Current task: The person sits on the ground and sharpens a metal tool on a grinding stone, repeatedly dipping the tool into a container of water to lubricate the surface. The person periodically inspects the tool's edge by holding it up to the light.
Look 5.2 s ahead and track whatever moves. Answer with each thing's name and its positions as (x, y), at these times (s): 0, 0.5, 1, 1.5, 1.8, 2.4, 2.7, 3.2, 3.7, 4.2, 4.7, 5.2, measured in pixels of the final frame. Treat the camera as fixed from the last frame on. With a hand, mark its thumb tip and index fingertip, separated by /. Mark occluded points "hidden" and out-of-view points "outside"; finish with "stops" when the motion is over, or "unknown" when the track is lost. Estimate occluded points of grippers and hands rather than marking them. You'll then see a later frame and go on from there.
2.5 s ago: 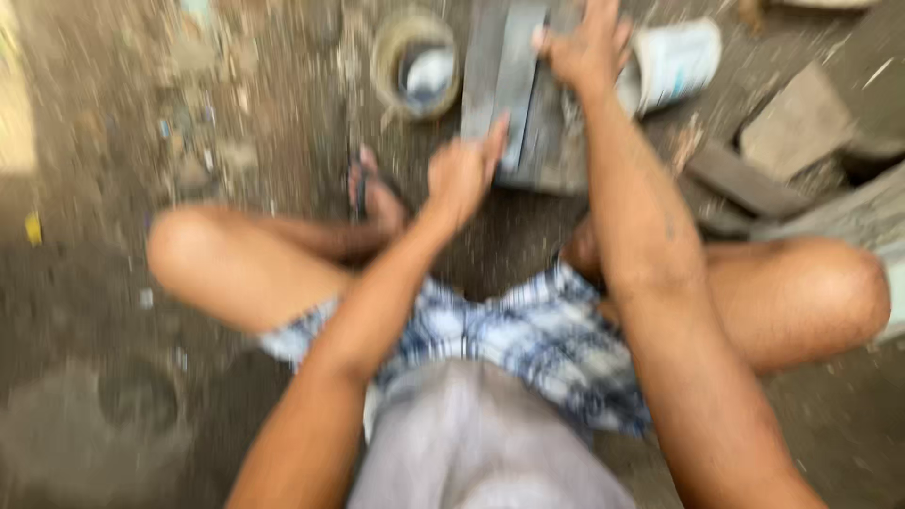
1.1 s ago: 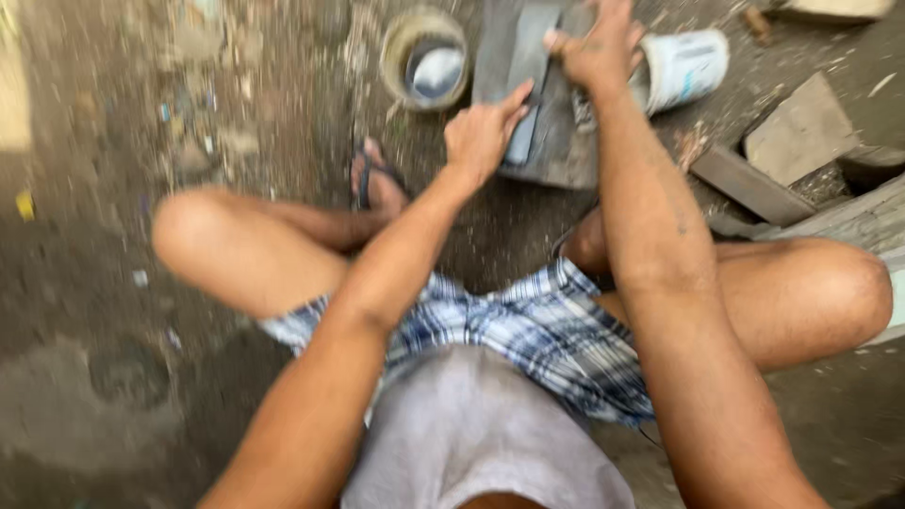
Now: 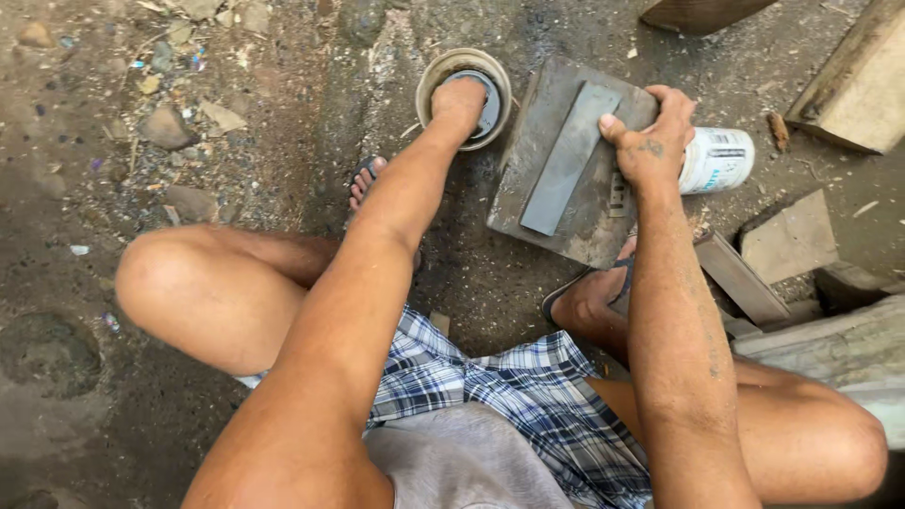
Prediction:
small metal clipper blade: (509, 116) (523, 157) (534, 177) (533, 184) (536, 175) (539, 164) (541, 160) (534, 179) (527, 197) (546, 165) (546, 157) (526, 197)
left hand: (466, 99)/(470, 100) (511, 163)/(520, 137) (528, 199)/(525, 164) (528, 197)/(533, 167) (533, 192)/(542, 162) (535, 188)/(550, 173) (531, 184)/(542, 159) (535, 189)/(539, 163) (533, 198)/(541, 173) (538, 186)/(544, 159) (536, 188)/(541, 163) (533, 198)/(540, 174)
right hand: (603, 126)/(649, 93) (589, 112)/(639, 80) (580, 95)/(634, 64) (577, 99)/(630, 68) (578, 96)/(631, 66) (583, 94)/(643, 70) (580, 93)/(634, 65) (575, 95)/(629, 66) (579, 101)/(633, 69) (580, 90)/(643, 57) (577, 97)/(629, 67) (581, 97)/(632, 69)

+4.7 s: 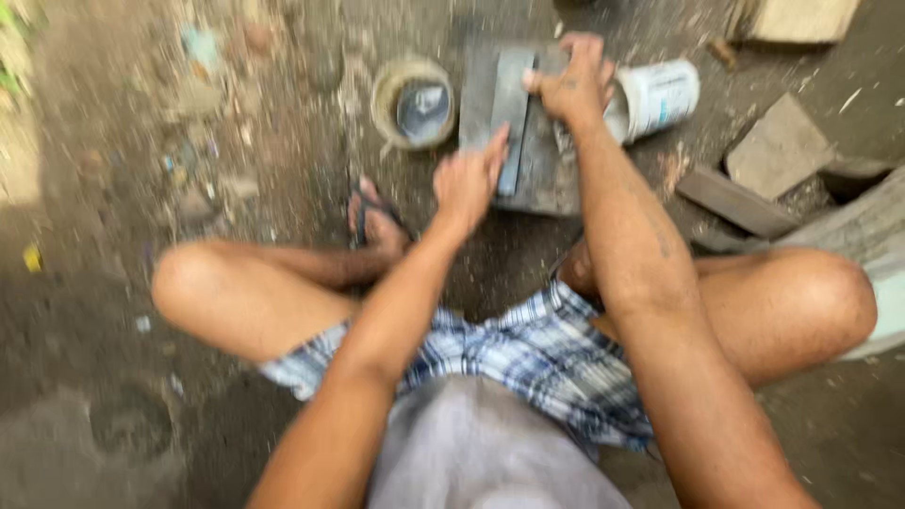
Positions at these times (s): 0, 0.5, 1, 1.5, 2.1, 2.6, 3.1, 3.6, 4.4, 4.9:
small metal clipper blade: (505, 140) (498, 182) (507, 148) (508, 151) (510, 155) (504, 183) (503, 155) (503, 164) (504, 177) (517, 130)

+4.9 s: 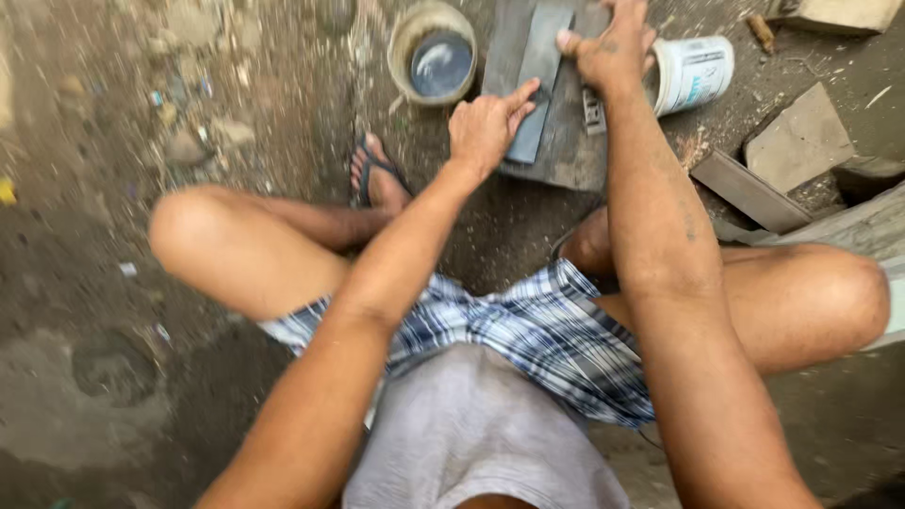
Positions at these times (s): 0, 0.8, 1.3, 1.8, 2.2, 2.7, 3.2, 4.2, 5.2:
small metal clipper blade: (536, 96) (518, 137) (528, 120) (538, 103) (440, 34) (469, 67) (501, 104) (515, 123) (530, 119)
left hand: (521, 133)/(525, 111) (518, 140)/(521, 112) (521, 139)/(525, 113) (517, 120)/(520, 97) (475, 58)/(457, 42) (437, 77)/(442, 75) (493, 113)/(483, 106) (512, 139)/(512, 107) (523, 140)/(525, 114)
right hand: (555, 36)/outside (546, 47)/(590, 4) (552, 41)/outside (558, 43)/(603, 2) outside (621, 220)/(630, 150) (601, 204)/(619, 132) (597, 190)/(618, 119) (549, 56)/(617, 4)

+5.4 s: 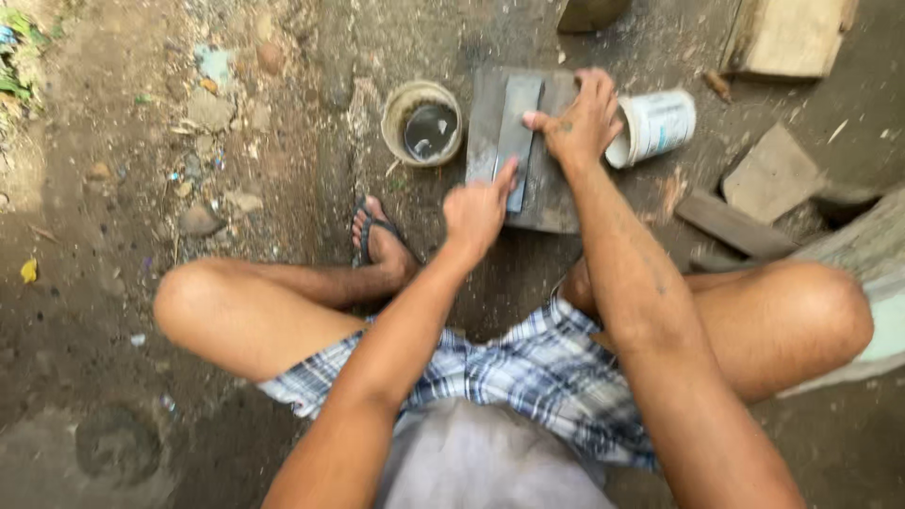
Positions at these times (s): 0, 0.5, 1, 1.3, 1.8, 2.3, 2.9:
small metal clipper blade: (515, 171) (507, 199) (507, 198) (498, 200) (505, 177) (512, 170) (512, 160)

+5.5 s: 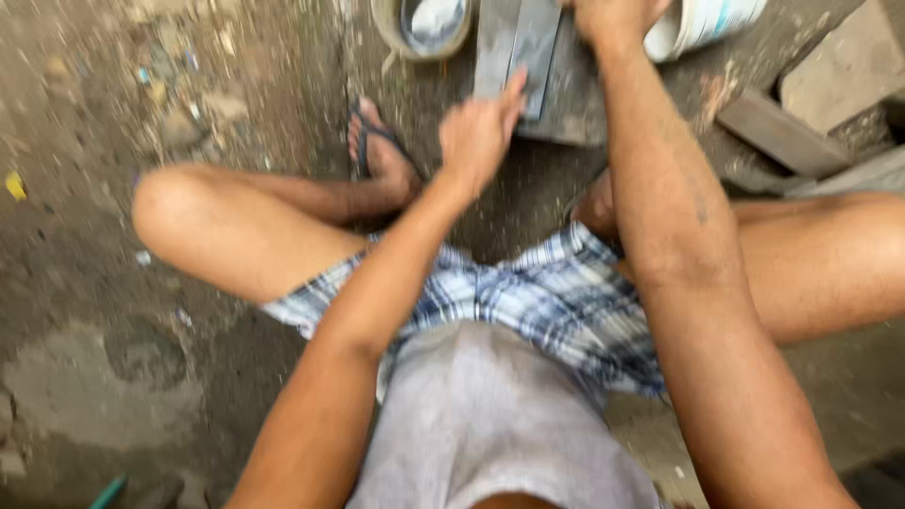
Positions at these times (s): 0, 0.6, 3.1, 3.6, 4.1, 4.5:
small metal clipper blade: (522, 89) (529, 59) (519, 72) (529, 54) (521, 97) (527, 65)

